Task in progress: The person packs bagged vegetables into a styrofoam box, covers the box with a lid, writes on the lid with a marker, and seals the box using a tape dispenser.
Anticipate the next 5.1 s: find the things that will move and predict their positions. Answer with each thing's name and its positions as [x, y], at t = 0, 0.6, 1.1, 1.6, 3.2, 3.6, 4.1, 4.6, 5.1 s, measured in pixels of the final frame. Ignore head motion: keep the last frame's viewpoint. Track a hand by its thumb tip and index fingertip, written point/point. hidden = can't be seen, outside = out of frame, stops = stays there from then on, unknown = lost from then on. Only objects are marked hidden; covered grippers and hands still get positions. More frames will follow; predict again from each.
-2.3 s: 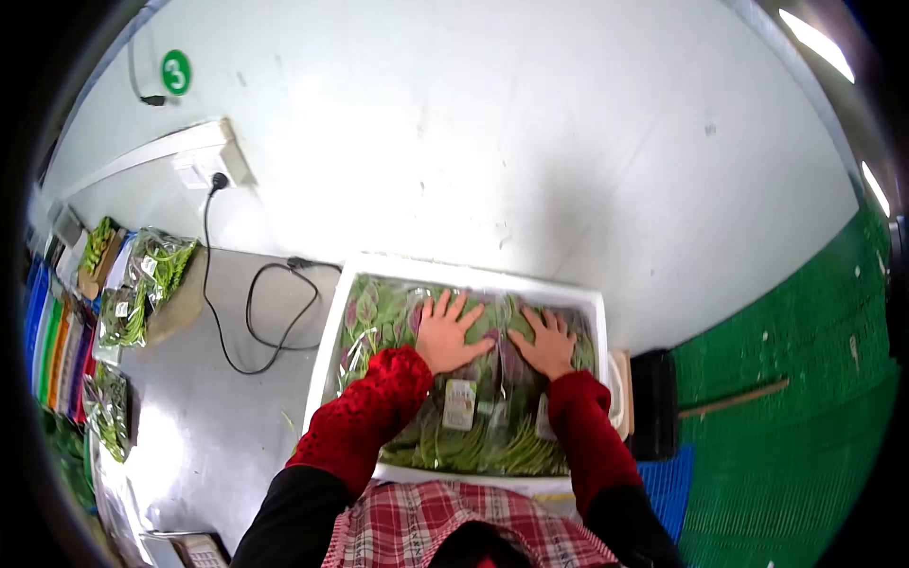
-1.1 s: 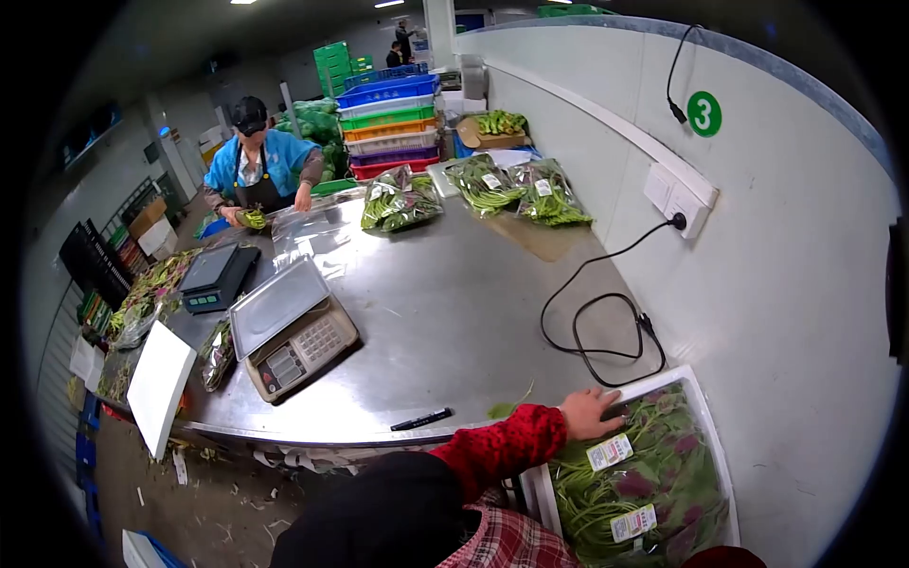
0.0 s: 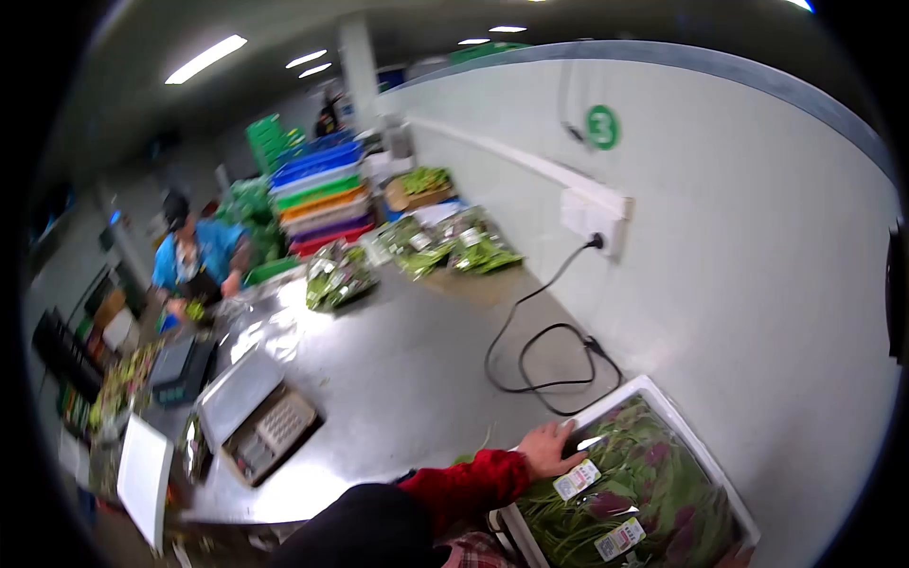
left hand: [581, 456]/[571, 422] [581, 456]/[574, 422] [579, 454]/[572, 421] [577, 453]/[569, 421] [561, 445]/[571, 411] [619, 474]/[639, 446] [615, 471]/[637, 445] [556, 450]/[568, 416] [573, 452]/[570, 418]

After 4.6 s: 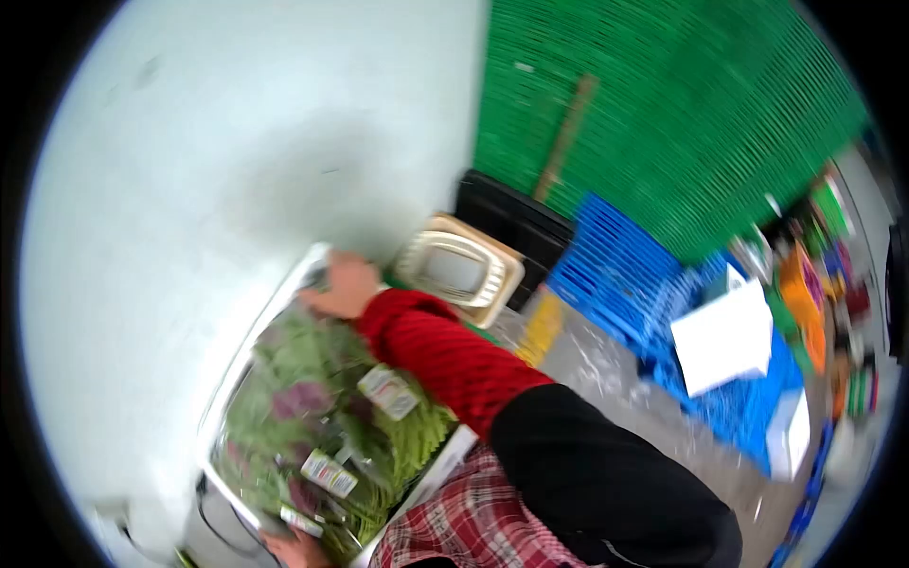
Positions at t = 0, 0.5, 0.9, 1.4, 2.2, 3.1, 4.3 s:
left hand: [294, 525]/[260, 525] [282, 527]/[257, 538] [284, 522]/[258, 534] [284, 519]/[263, 528] [376, 464]/[357, 460] [593, 385]/[586, 388] [755, 413]/[748, 416]
right hand: [306, 294]/[333, 262] [319, 272]/[338, 239] [308, 291]/[330, 250] [313, 297]/[342, 263] [413, 334]/[432, 324] unknown

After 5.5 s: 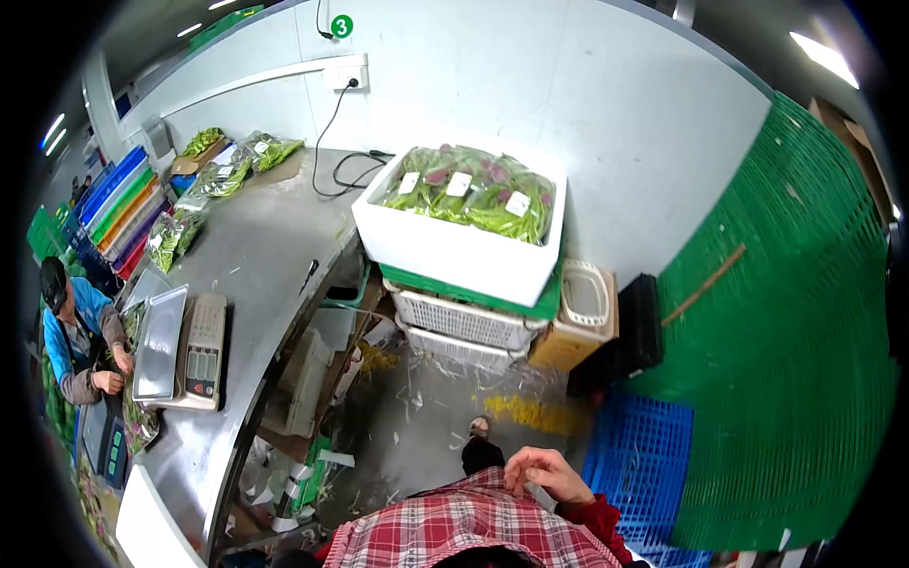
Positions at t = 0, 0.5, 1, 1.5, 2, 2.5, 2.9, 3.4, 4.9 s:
clear bag of green and purple amaranth: [268, 149] [268, 149] [268, 149] [268, 149] [268, 149] [268, 149] [268, 149] [268, 149] [327, 201]
left hand: [388, 497]/[384, 501] [387, 410]/[385, 420] [357, 308]/[359, 317] [369, 284]/[366, 293] [389, 247]/[387, 253] [361, 222]/[361, 229] [350, 213]/[354, 221] [280, 167]/[278, 175] [345, 196]/[348, 199]
right hand: [527, 469]/[508, 469] [494, 188]/[502, 172] [480, 166]/[492, 155] [450, 163]/[458, 153] [453, 168]/[458, 154] [363, 176]/[363, 166] [356, 196]/[360, 191] [352, 191]/[361, 186] [343, 179]/[341, 183]

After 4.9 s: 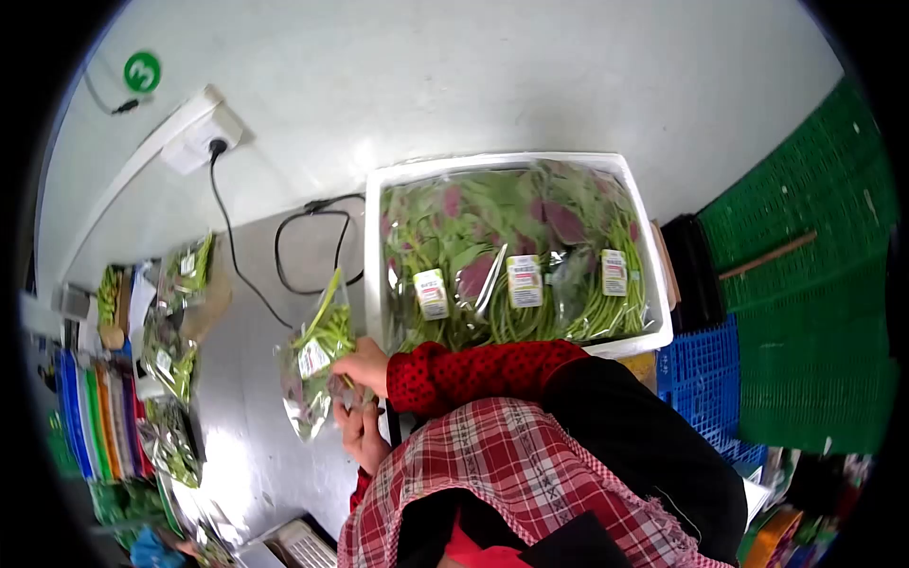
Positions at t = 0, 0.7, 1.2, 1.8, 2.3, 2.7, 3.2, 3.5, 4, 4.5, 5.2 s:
clear bag of green and purple amaranth: [318, 362] [561, 292] [556, 279] [538, 280] [538, 280] [538, 280] [538, 280] [538, 280] [555, 276] [715, 220] [588, 281]
clear bag of green and purple amaranth: [186, 270] [186, 270] [186, 270] [186, 270] [186, 270] [180, 275] [196, 354] [340, 324] [442, 368] [482, 297] [478, 302]
left hand: [372, 407]/[379, 408] [526, 360]/[525, 308] [542, 338]/[549, 267] [475, 341]/[467, 294] [202, 307]/[215, 312] [194, 287]/[197, 290] [184, 392]/[193, 376] [287, 414]/[302, 393] [288, 230]/[352, 179] [392, 236]/[415, 239] [469, 300]/[443, 259]
right hand: [335, 363]/[335, 365] [637, 299]/[629, 283] [593, 319]/[587, 260] [556, 330]/[553, 272] [351, 364]/[340, 341] [356, 362]/[353, 342] [299, 357]/[299, 346] [406, 323]/[361, 322] [553, 274]/[563, 239] [742, 222]/[740, 217] [635, 307]/[620, 297]

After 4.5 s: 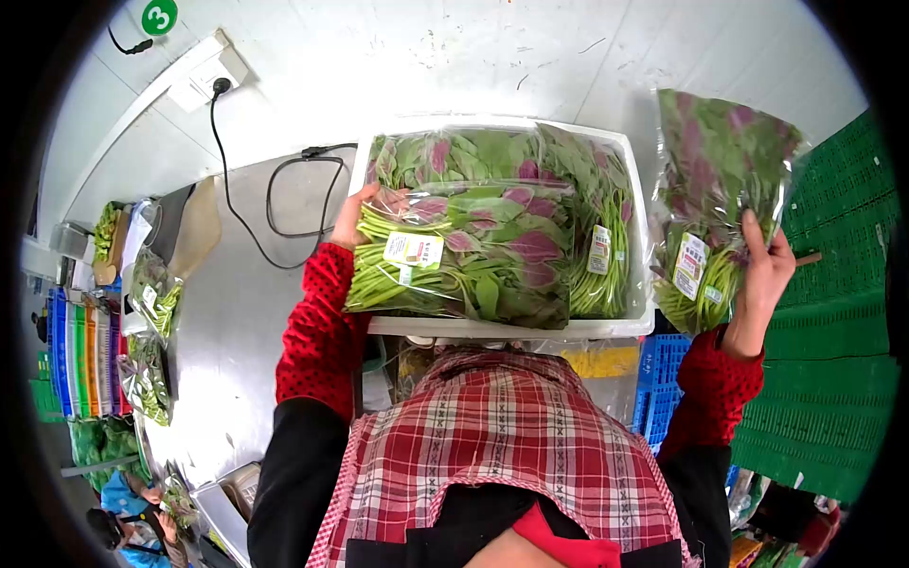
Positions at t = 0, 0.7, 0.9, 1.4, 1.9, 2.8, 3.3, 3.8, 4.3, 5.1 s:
clear bag of green and purple amaranth: [717, 206] [576, 256] [566, 267] [548, 273] [542, 267] [549, 265] [546, 253] [602, 254] stops
clear bag of green and purple amaranth: [462, 256] [452, 255] [437, 257] [408, 254] [408, 254] [424, 253] [306, 180] [425, 206] [471, 245] [474, 251]
left hand: [377, 182]/[401, 188] [443, 253]/[422, 207] [440, 260]/[422, 211] [471, 272]/[461, 210] [412, 246]/[394, 221] [333, 263]/[323, 277] [227, 158]/[214, 162] [431, 66]/[425, 16] [459, 292]/[451, 218] [442, 312]/[442, 238]
right hand: [747, 212]/[746, 207] [621, 288]/[607, 276] [607, 307]/[598, 306] [598, 309]/[583, 312] [574, 315]/[575, 315] [569, 215]/[597, 215] [550, 194]/[562, 149] [521, 187]/[513, 171] [543, 304]/[534, 303] [519, 301]/[509, 240]

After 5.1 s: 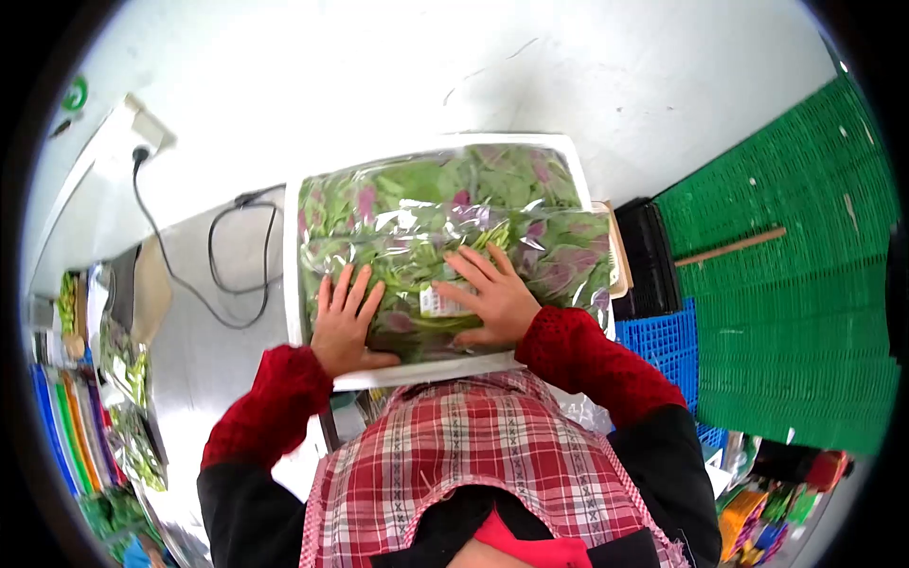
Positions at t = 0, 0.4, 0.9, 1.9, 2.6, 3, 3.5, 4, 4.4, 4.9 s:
clear bag of green and purple amaranth: [415, 295] [430, 271] [414, 286] [444, 281] [431, 263] stops
white styrofoam box lid: [687, 483] [687, 483] [687, 483] [687, 483] [687, 483] [687, 483] [687, 483] [693, 485] [685, 481] [613, 531]
left hand: [394, 359]/[381, 288] [486, 332]/[487, 249] [471, 331]/[472, 251] [437, 325]/[440, 258] [514, 340]/[536, 295] [498, 305]/[514, 264] [605, 485]/[603, 471] [606, 498]/[599, 496] [591, 548]/[580, 542] [582, 550]/[580, 540]
right hand: [467, 339]/[447, 283] [529, 271]/[555, 221] [536, 308]/[545, 235] [507, 320]/[495, 262] [592, 464]/[606, 456] [583, 499]/[583, 499] [645, 521]/[645, 521] [709, 502]/[713, 506] [711, 488]/[716, 485] [707, 545]/[712, 541]

